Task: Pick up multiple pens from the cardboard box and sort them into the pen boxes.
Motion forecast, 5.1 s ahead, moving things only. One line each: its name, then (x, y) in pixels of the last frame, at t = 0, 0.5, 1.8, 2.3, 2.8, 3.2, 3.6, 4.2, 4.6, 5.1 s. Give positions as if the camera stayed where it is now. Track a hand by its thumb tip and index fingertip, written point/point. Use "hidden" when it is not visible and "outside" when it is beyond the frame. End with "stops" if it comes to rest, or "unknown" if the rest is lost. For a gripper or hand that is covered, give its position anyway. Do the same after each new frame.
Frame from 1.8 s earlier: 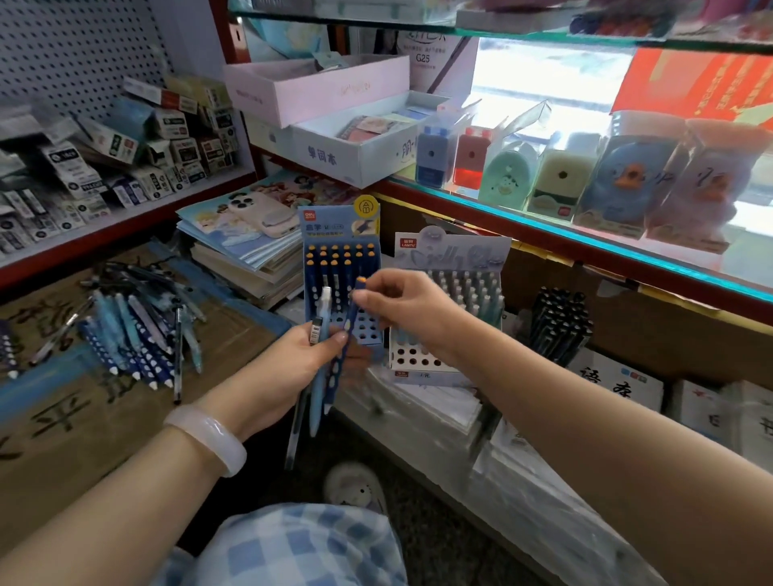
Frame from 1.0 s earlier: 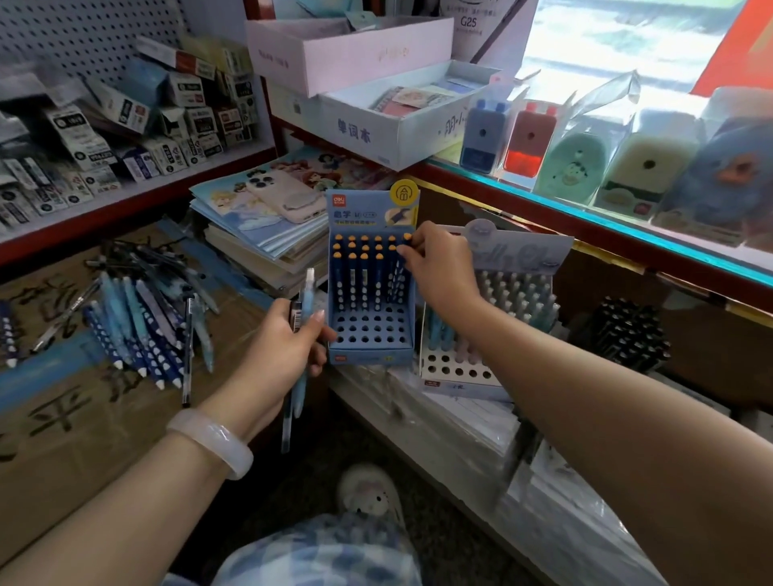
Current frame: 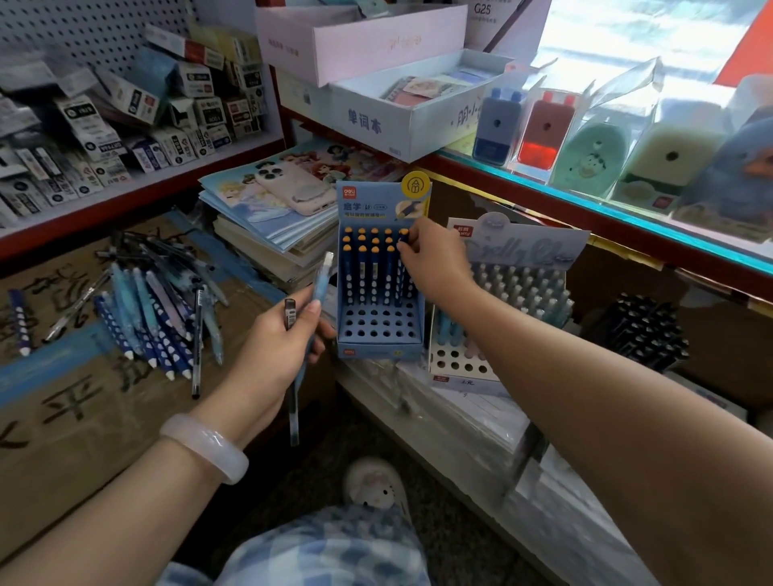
light blue pen: (313, 320) (316, 326) (464, 312) (450, 333) hidden hidden hidden hidden hidden hidden
black gel pen: (292, 372) (294, 379) (327, 388) (316, 396) (373, 385) (528, 310) (713, 350) (643, 391) (638, 385) hidden
left hand: (315, 296)/(323, 278) (319, 303)/(326, 286) (356, 312)/(356, 325) (335, 325)/(362, 316) (398, 341)/(385, 272) (489, 349)/(489, 284) (605, 378)/(612, 309) (562, 399)/(564, 340) (528, 401)/(533, 343) (264, 345)/(268, 303)
right hand: (404, 238)/(410, 242) (406, 255)/(407, 251) (474, 282)/(472, 285) (457, 306)/(462, 311) (427, 282)/(418, 282) (576, 255)/(561, 251) outside/(754, 276) (655, 364)/(655, 365) (637, 361)/(659, 376) (352, 293)/(361, 287)

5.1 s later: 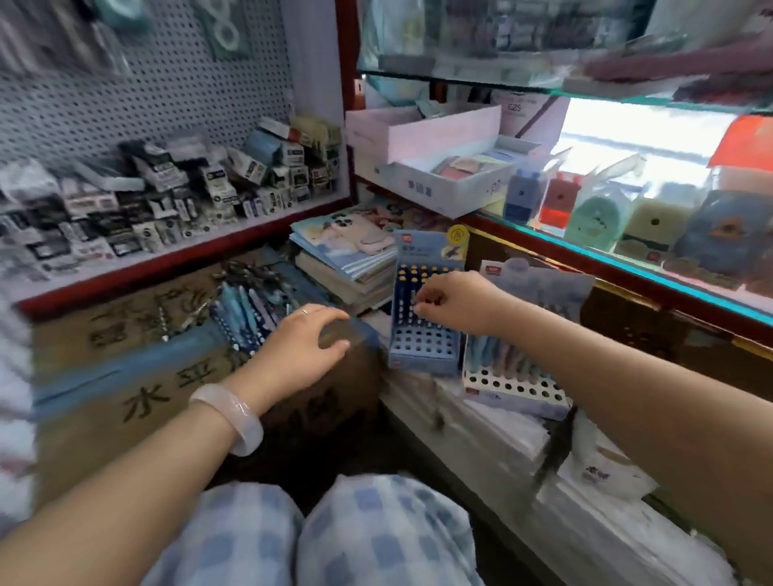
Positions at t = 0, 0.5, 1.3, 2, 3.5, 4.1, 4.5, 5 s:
bunch of assorted pens: hidden hidden (230, 318) (232, 318) (312, 310) (430, 325) (433, 329) (419, 335)
light blue pen: hidden hidden hidden hidden (350, 247) (543, 282) (514, 330) (493, 343)
light blue pen: hidden hidden hidden hidden (330, 242) (442, 250) (448, 261) (432, 273)
left hand: (351, 332)/(352, 307) (205, 351)/(203, 339) (203, 346)/(205, 343) (244, 319)/(200, 305) (336, 288)/(332, 269) (446, 291)/(443, 289) (449, 296)/(446, 294) (435, 305)/(429, 301)
right hand: (411, 303)/(415, 302) (259, 317)/(264, 309) (284, 295)/(277, 291) (274, 323)/(277, 298) (359, 229)/(349, 244) (545, 266)/(553, 270) (524, 322)/(517, 324) (501, 337)/(496, 344)

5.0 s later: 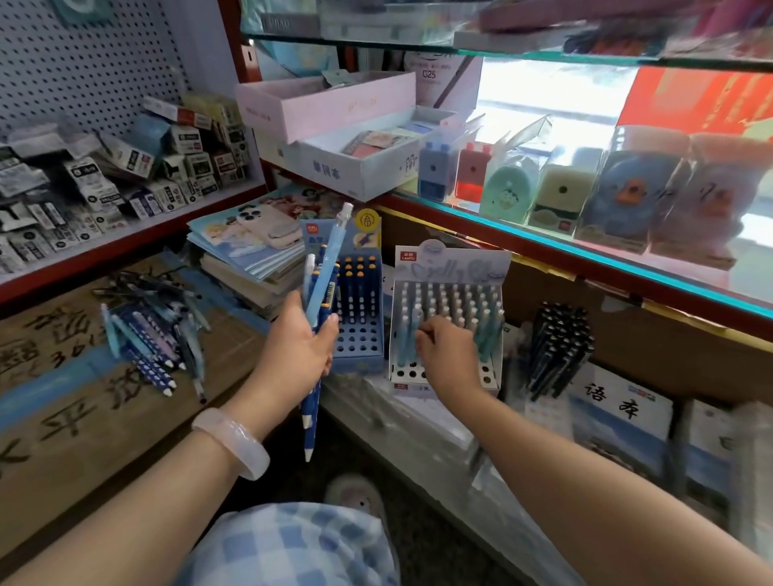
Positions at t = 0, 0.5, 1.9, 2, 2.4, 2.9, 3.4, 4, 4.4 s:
bunch of assorted pens: (314, 344) (314, 335) (323, 352) (311, 353) (280, 339) (268, 341) (274, 346) (270, 357) (232, 358)
light blue pen: (327, 268) (321, 261) (373, 245) (390, 237) (422, 316) (411, 336) (404, 349) hidden hidden
dark blue dotted pencil: hidden hidden hidden hidden hidden hidden hidden (285, 353) (365, 258)
left hand: (335, 306)/(328, 301) (330, 298)/(323, 294) (353, 316)/(346, 300) (338, 317)/(330, 309) (299, 297)/(291, 302) (287, 300)/(278, 302) (294, 303)/(287, 304) (312, 318)/(309, 304) (261, 313)/(255, 315)
right hand: (421, 327)/(419, 335) (422, 340)/(424, 348) (393, 208)/(379, 220) (414, 200)/(401, 214) (430, 300)/(427, 302) (409, 321)/(414, 327) (402, 339)/(409, 347) (303, 294)/(302, 303) (388, 223)/(382, 226)

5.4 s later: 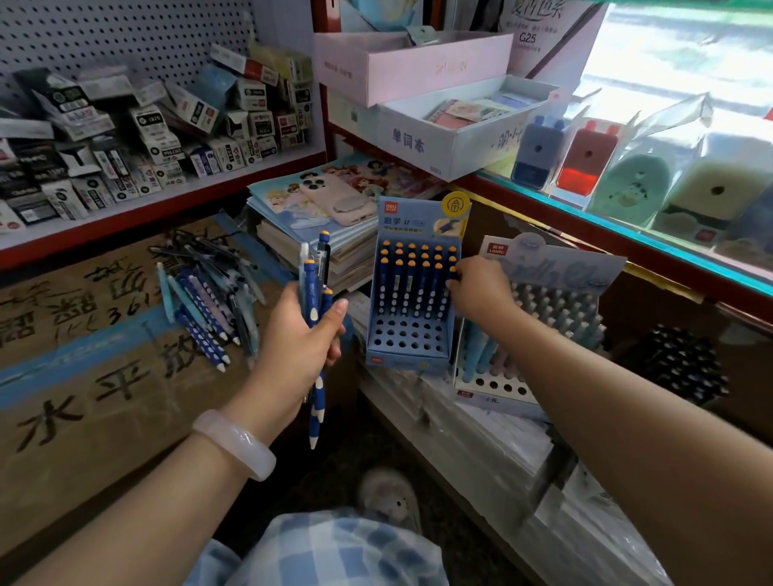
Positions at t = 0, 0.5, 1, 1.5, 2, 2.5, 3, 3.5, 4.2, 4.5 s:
dark blue dotted pencil: hidden (324, 384) (327, 386) (393, 304) (392, 283) (382, 284) (375, 288) (382, 295) hidden hidden
dark blue dotted pencil: hidden (321, 351) (318, 370) (305, 363) (304, 354) (304, 356) (305, 363) (304, 365) (321, 356) (325, 357)
left hand: (341, 296)/(332, 298) (341, 302)/(345, 310) (355, 302)/(344, 304) (331, 313)/(323, 308) (327, 306)/(322, 303) (326, 306)/(320, 306) (328, 314)/(323, 316) (326, 317)/(322, 317) (348, 300)/(356, 309) (347, 296)/(367, 306)
right hand: (451, 278)/(455, 278) (401, 266)/(397, 268) (349, 307)/(341, 323) (431, 251)/(426, 256) (401, 255)/(405, 257) (378, 256)/(388, 259) (389, 277)/(394, 275) (388, 269)/(380, 257) (350, 271)/(333, 288) (351, 263)/(342, 279)

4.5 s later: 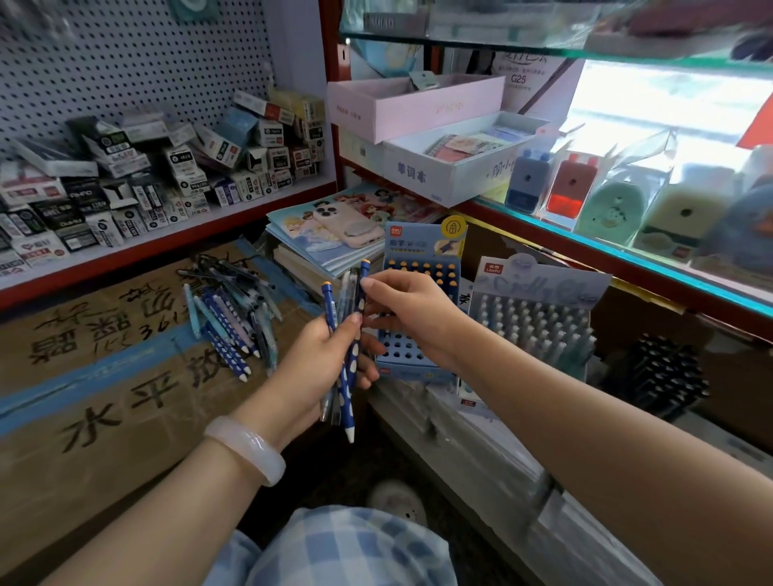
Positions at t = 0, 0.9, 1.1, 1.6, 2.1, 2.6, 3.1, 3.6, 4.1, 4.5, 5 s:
bunch of assorted pens: (339, 355) (316, 361) (321, 362) (311, 358) (316, 335) (316, 331) (332, 337) (349, 352) hidden hidden hidden
dark blue dotted pencil: (355, 332) (412, 305) (403, 313) hidden hidden hidden hidden hidden hidden hidden hidden
dark blue dotted pencil: (339, 362) (313, 368) (319, 370) (309, 367) (359, 291) (428, 302) (414, 312) hidden hidden hidden hidden
black gel pen: hidden (327, 331) (331, 330) (319, 321) (326, 323) (327, 320) (344, 323) (367, 326) (602, 306) (723, 416) (684, 426)
light blue pen: hidden (318, 322) (325, 321) (310, 318) (316, 326) (316, 325) (331, 333) (349, 343) (474, 329) (600, 360) (566, 367)
left hand: (358, 309)/(376, 318) (330, 326)/(342, 322) (333, 329)/(346, 325) (327, 320)/(328, 315) (348, 325)/(337, 317) (328, 325)/(333, 317) (341, 334)/(343, 316) (363, 336)/(364, 326) (488, 327)/(497, 319) (597, 358)/(612, 345) (562, 373)/(576, 365)
right hand: (362, 280)/(354, 295) (411, 284)/(416, 283) (404, 297)/(409, 294) (327, 297)/(333, 303) (377, 255)/(375, 256) (431, 285)/(437, 286) (414, 299)/(421, 303) (385, 295)/(371, 295) (633, 243)/(628, 244) (746, 367)/(755, 372) (688, 413)/(697, 419)

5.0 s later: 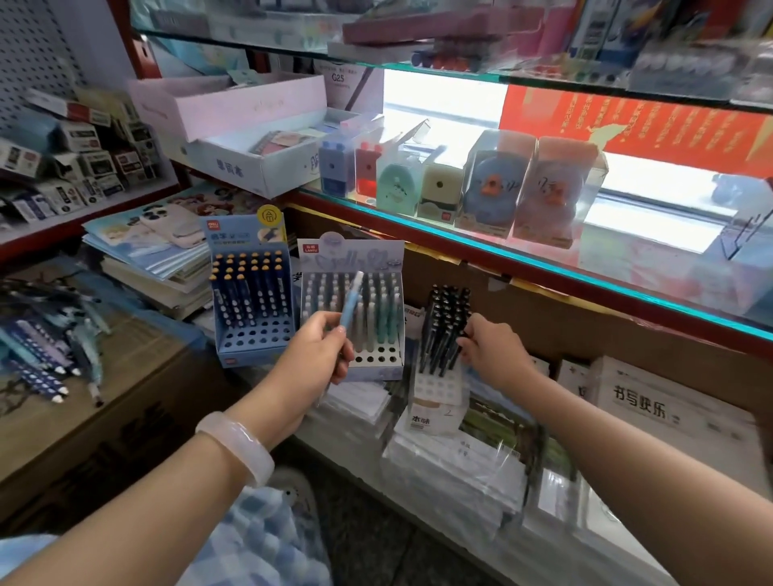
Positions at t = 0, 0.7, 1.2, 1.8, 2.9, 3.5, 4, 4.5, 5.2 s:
light blue pen: (345, 317) (316, 307) (317, 320) (318, 332) hidden hidden hidden hidden hidden
bunch of blue and pastel pens: hidden hidden hidden hidden (20, 359) outside outside (21, 352) (75, 340)
dark blue dotted pencil: hidden hidden hidden hidden hidden hidden hidden (74, 293) (265, 276)
left hand: (341, 321)/(354, 313) (309, 321)/(315, 315) (203, 329)/(202, 314) (184, 340)/(186, 324) (18, 345)/(2, 362) (3, 364)/outside outside (78, 331)/(67, 347) (113, 300)/(120, 306)
right hand: (458, 336)/(464, 339) (327, 272)/(324, 272) (320, 289)/(323, 292) (318, 316)/(326, 316) (86, 330)/(96, 325) (127, 333)/(130, 335) (109, 324)/(113, 329) (87, 243)/(76, 257) (272, 252)/(276, 251)

